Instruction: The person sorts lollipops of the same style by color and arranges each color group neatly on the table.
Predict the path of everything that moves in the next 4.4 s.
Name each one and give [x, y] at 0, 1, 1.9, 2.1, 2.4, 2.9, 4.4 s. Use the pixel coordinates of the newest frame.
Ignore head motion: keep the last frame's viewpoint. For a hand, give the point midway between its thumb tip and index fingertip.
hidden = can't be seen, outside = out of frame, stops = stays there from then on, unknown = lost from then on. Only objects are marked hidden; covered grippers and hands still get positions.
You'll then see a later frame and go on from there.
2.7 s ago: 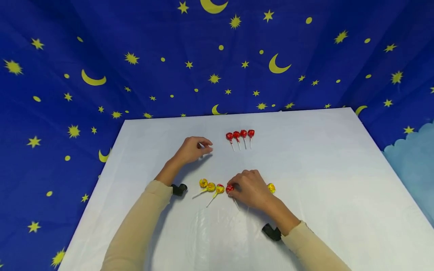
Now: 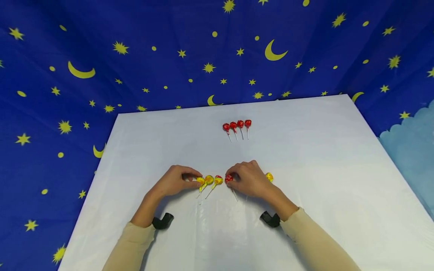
red lollipop: [229, 179] [253, 142] [255, 126] stops
right hand: [225, 180] [250, 140] [254, 124] [254, 123] [254, 123] [255, 123] [255, 168]

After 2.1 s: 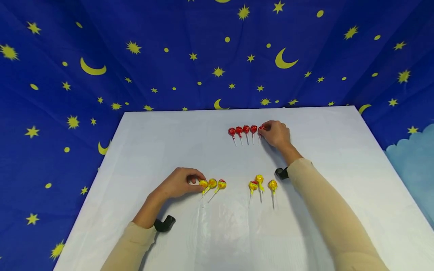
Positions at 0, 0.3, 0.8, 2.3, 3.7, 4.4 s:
yellow lollipop: [203, 184] [204, 185] [204, 185] [204, 185] [203, 183] [222, 174]
left hand: [203, 186] [203, 186] [203, 185] [204, 186] [203, 184] [221, 175]
right hand: [260, 128] [261, 128] [261, 128] [261, 174] [258, 181] [259, 181]

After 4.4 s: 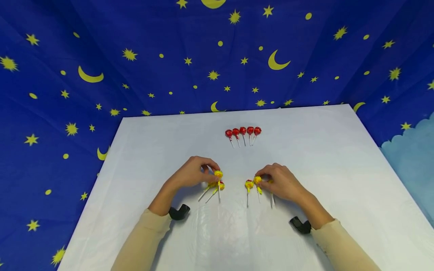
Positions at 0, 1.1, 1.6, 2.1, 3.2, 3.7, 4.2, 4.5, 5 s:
yellow lollipop: [218, 175] [241, 158] [243, 153] [245, 151] [246, 147] stops
left hand: [218, 176] [241, 157] [242, 151] [245, 149] [243, 144] [237, 144] [223, 156] [217, 165] [213, 178]

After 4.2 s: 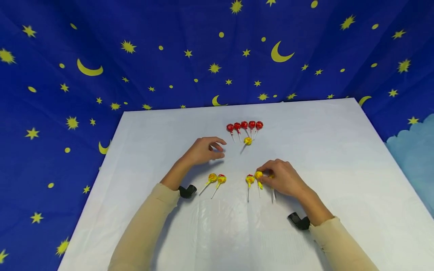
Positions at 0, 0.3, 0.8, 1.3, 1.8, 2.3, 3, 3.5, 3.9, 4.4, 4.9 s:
yellow lollipop: [259, 176] [259, 175] [259, 176] [258, 176] [259, 176] [260, 169] [257, 149] [256, 145] stops
left hand: [224, 151] [217, 160] [214, 173] [212, 178] stops

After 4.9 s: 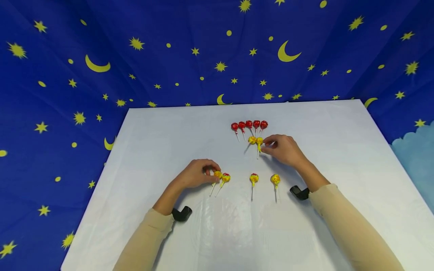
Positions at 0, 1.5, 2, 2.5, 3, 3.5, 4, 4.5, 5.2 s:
yellow lollipop: [218, 175] [217, 174] [222, 165] [229, 151] [237, 145] [243, 142] stops
left hand: [218, 177] [216, 174] [222, 164] [229, 151] [237, 144] [243, 141] [244, 140] [243, 139] [240, 138]
right hand: [261, 147] [272, 182] stops

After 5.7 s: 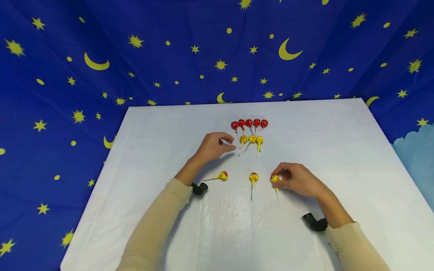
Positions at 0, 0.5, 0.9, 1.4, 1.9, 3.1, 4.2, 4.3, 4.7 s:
yellow lollipop: [275, 180] [275, 180] [275, 179] [275, 179] [274, 177] [267, 140] stops
left hand: [233, 144] [227, 159] [225, 171] [224, 177] stops
right hand: [272, 182] [272, 182] [272, 181] [272, 181] [271, 179] [265, 140] [272, 137] [272, 139] [260, 155]

